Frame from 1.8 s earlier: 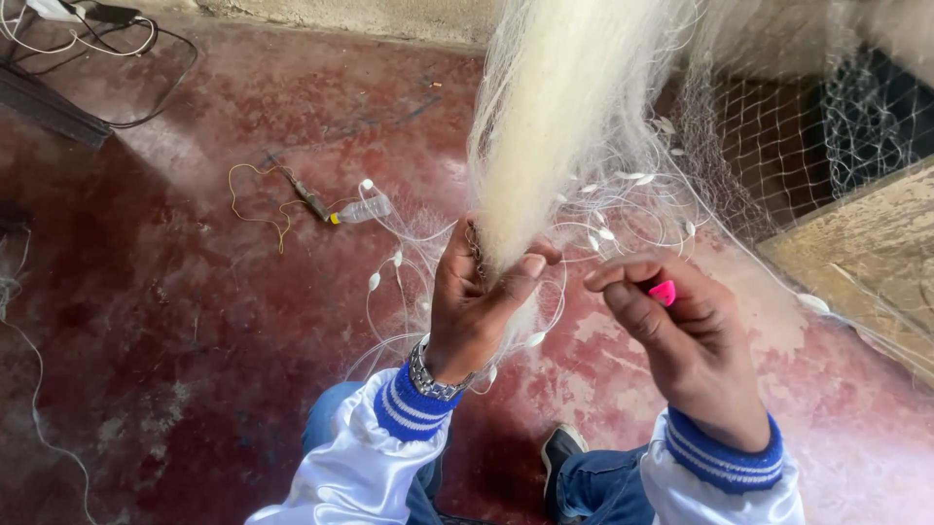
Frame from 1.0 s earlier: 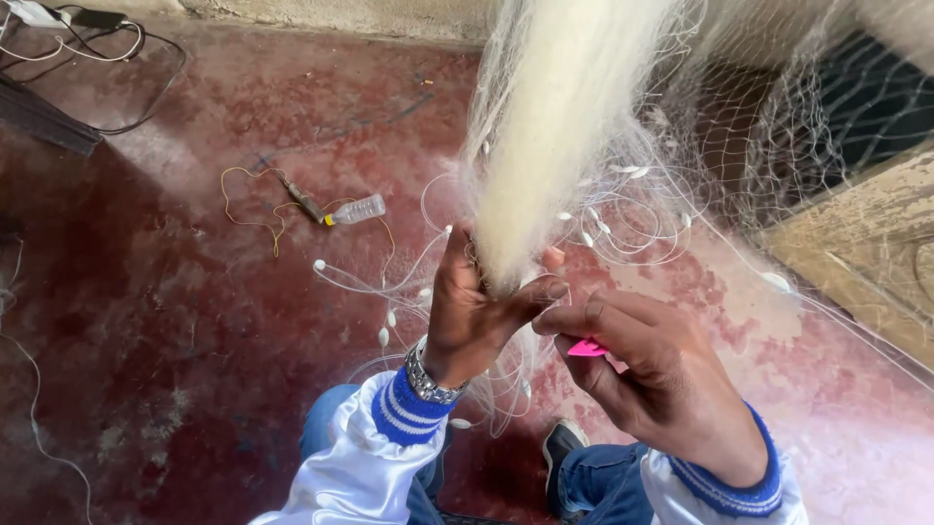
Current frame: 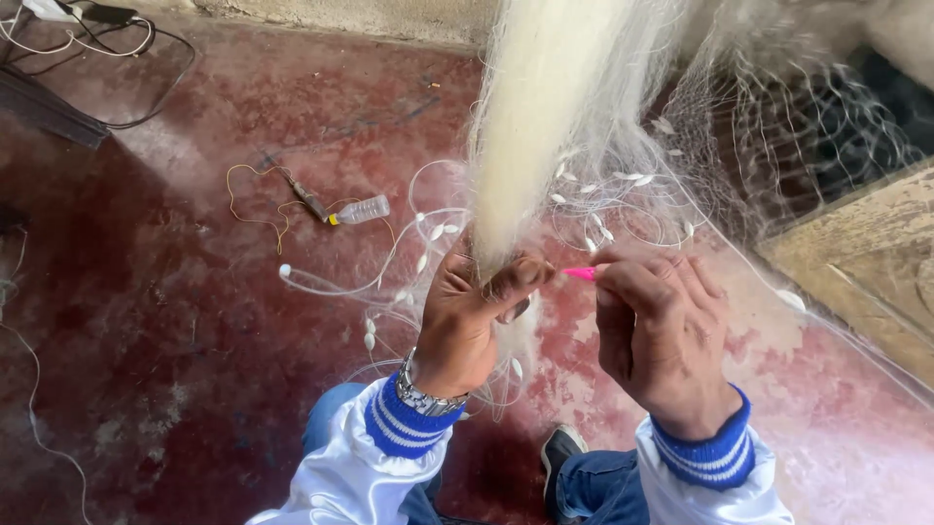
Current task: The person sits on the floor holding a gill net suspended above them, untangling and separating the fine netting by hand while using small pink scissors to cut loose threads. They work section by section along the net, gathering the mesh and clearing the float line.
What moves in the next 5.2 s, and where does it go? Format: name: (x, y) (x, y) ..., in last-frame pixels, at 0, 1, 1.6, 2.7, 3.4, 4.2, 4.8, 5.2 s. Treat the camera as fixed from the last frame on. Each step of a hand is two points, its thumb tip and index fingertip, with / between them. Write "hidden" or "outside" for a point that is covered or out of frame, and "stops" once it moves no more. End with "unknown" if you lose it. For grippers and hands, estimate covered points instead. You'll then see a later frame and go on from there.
white gill net with floats: (514, 160) (493, 164) (472, 164) (474, 163) (488, 165) (506, 183) (508, 177) (512, 177)
pink netting needle: (584, 273) (627, 309) (555, 328) (606, 244) (544, 284) (700, 417) (563, 290) (541, 298)
left hand: (534, 268)/(525, 255) (505, 256)/(501, 244) (482, 256)/(491, 258) (479, 244)/(479, 232) (489, 250)/(499, 255) (545, 290)/(492, 255) (508, 275)/(518, 252) (514, 272)/(519, 265)
right hand: (608, 282)/(608, 272) (617, 319)/(620, 285) (559, 327)/(545, 311) (589, 259)/(583, 245) (550, 299)/(549, 267) (743, 473)/(759, 468) (588, 288)/(571, 261) (554, 301)/(560, 283)

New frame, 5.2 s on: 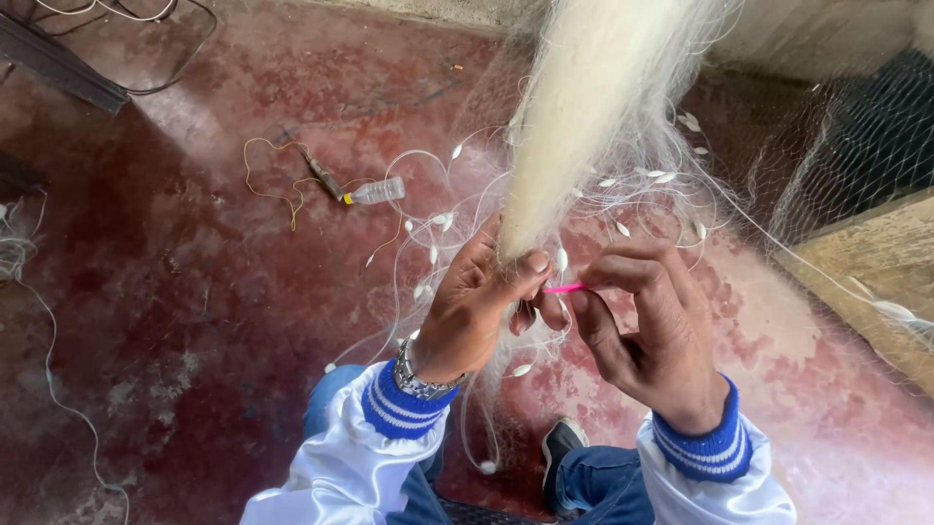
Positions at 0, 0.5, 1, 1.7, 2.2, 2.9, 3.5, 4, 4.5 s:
pink netting needle: (569, 289) (613, 330) (903, 337) (850, 342) (547, 385) (566, 272) (572, 287) (779, 419) (601, 307)
left hand: (543, 260)/(547, 254) (562, 265)/(552, 236) (547, 282)/(539, 239) (570, 281)/(529, 236) (548, 257)/(519, 240) (537, 259)/(535, 255) (544, 256)/(545, 255) (546, 273)/(540, 241) (538, 276)/(542, 237)
right hand: (582, 292)/(591, 274) (617, 343)/(605, 306) outside/(899, 313) outside (562, 390)/(532, 394) (567, 283)/(559, 264) (568, 303)/(578, 264) (741, 411)/(739, 384) (585, 322)/(568, 315)

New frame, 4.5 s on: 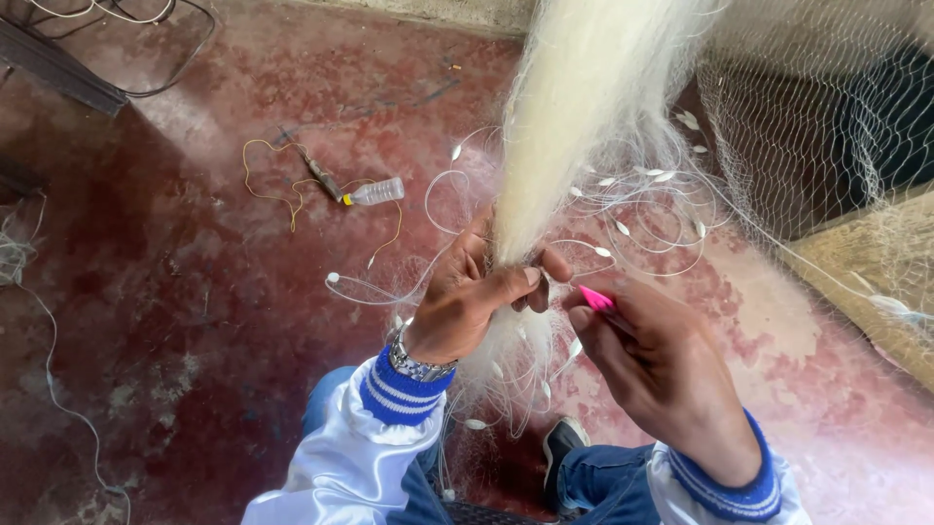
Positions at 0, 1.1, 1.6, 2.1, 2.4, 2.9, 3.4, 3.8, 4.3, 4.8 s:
white gill net with floats: (540, 160) (540, 154) (494, 136) (476, 135) (509, 142) (528, 143) (525, 145) (494, 135) (505, 136) (519, 141)
pink netting needle: (598, 302) (592, 258) (614, 273) (609, 253) (667, 246) (608, 257) (512, 381) (554, 369) (559, 282) (598, 274)
left hand: (536, 272)/(540, 233) (530, 273)/(539, 237) (498, 222)/(510, 223) (473, 225)/(508, 238) (501, 227)/(529, 249) (523, 239)/(555, 272) (518, 231)/(544, 265) (482, 215)/(504, 232) (497, 227)/(524, 264) (508, 232)/(542, 258)
right hand: (583, 317)/(566, 310) (571, 278)/(557, 266) (594, 308)/(585, 306) (593, 293)/(583, 290) (667, 258)/(669, 235) (625, 266)/(630, 239) (481, 414)/(483, 398) (554, 359)/(543, 368) (566, 298)/(557, 295) (595, 294)/(618, 237)

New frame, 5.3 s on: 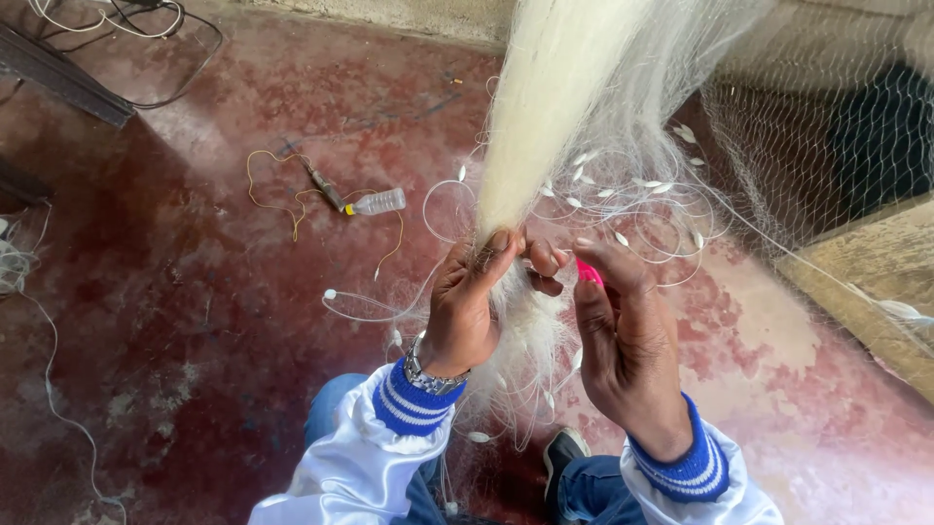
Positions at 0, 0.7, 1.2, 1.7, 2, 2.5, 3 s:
white gill net with floats: (518, 153) (532, 155) (532, 169) (550, 182) (526, 167) (530, 168) (541, 175)
pink netting needle: (590, 274) (797, 429) (822, 453) (877, 472) (659, 388) (582, 285) (712, 400)
left hand: (510, 237)/(543, 262) (517, 244)/(549, 270) (566, 293)/(553, 285) (585, 306)/(561, 271) (539, 257)/(546, 285) (540, 262)/(541, 293) (556, 276)/(547, 271)
right hand: (592, 292)/(586, 248) (799, 438)/(757, 399) (791, 486)/(873, 453) (841, 482)/(795, 473) (654, 386)/(618, 350) (586, 293)/(593, 262) (698, 417)/(690, 398)

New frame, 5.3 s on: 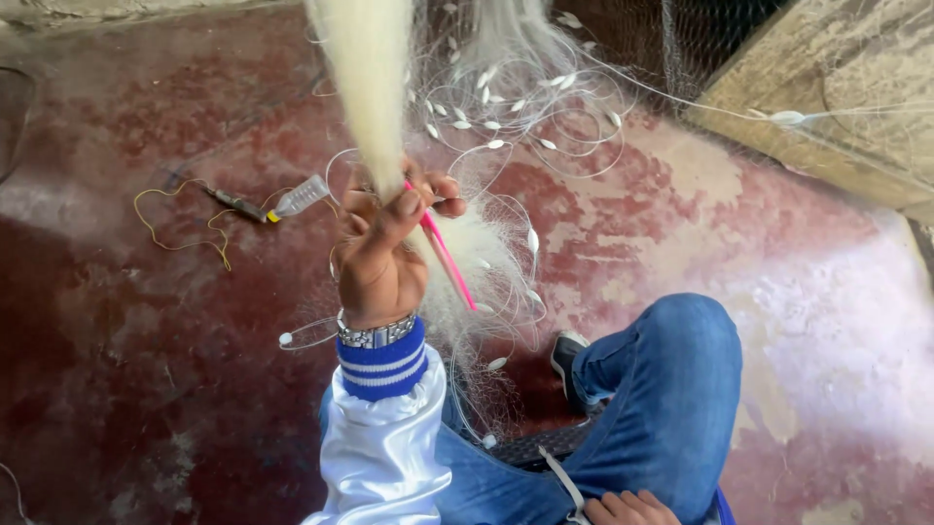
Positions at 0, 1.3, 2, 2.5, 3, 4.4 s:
white gill net with floats: (379, 131) (397, 131) (399, 133) (405, 137) (413, 123) (313, 185)
pink netting needle: (441, 251) (448, 284) (430, 306) (420, 318) (424, 314) (369, 258)
small pink scissors: hidden (534, 225) (546, 220) (515, 239) (510, 226) outside
left hand: (412, 198)/(409, 180) (433, 223)/(435, 188) (425, 241)/(435, 182) (426, 251)/(440, 188) (428, 251)/(452, 183) (346, 201)/(340, 174)
right hand: (577, 519)/(593, 518) (503, 208)/(498, 194) (509, 210)/(505, 193) (484, 234)/(482, 219) (478, 227)/(471, 202) outside

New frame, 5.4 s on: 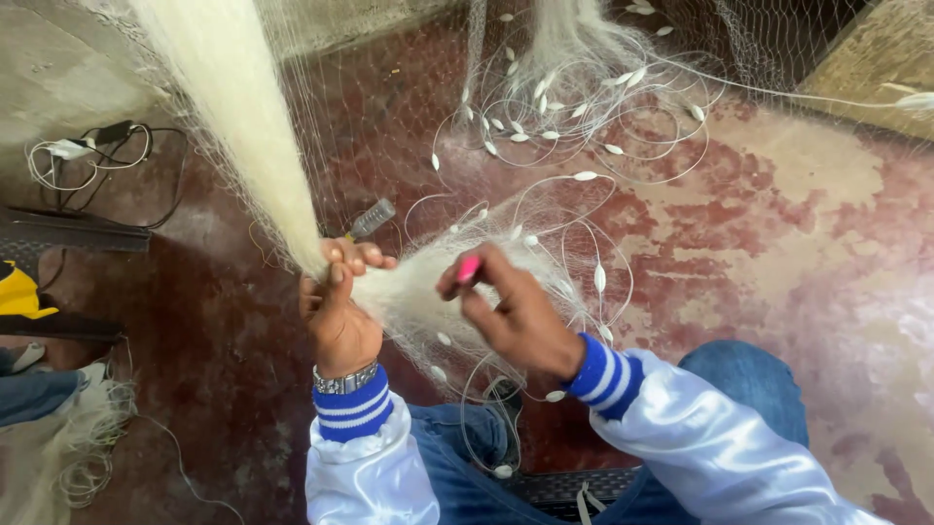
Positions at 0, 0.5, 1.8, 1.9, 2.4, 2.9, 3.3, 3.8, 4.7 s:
white gill net with floats: (285, 204) (281, 212) (288, 227) (287, 228) (332, 240) (332, 258) (288, 235) (329, 213) (325, 252)
pink netting needle: (468, 270) (431, 337) (434, 372) (432, 384) (436, 372) (488, 245) (465, 310) (453, 383) (461, 321)
left hand: (340, 268)/(341, 259) (335, 287)/(335, 261) (330, 282)/(331, 275) (331, 274)/(332, 271) (390, 308)/(399, 286) (363, 309)/(385, 311) (314, 277)/(331, 273) (403, 304)/(394, 266) (343, 383)/(390, 363)
right hand: (458, 293)/(456, 285) (430, 350)/(415, 335) (444, 390)/(416, 367) (448, 399)/(417, 374) (448, 384)/(423, 366) (467, 267)/(459, 223) (459, 326)/(449, 303) (462, 387)/(423, 340) (461, 325)/(434, 288)

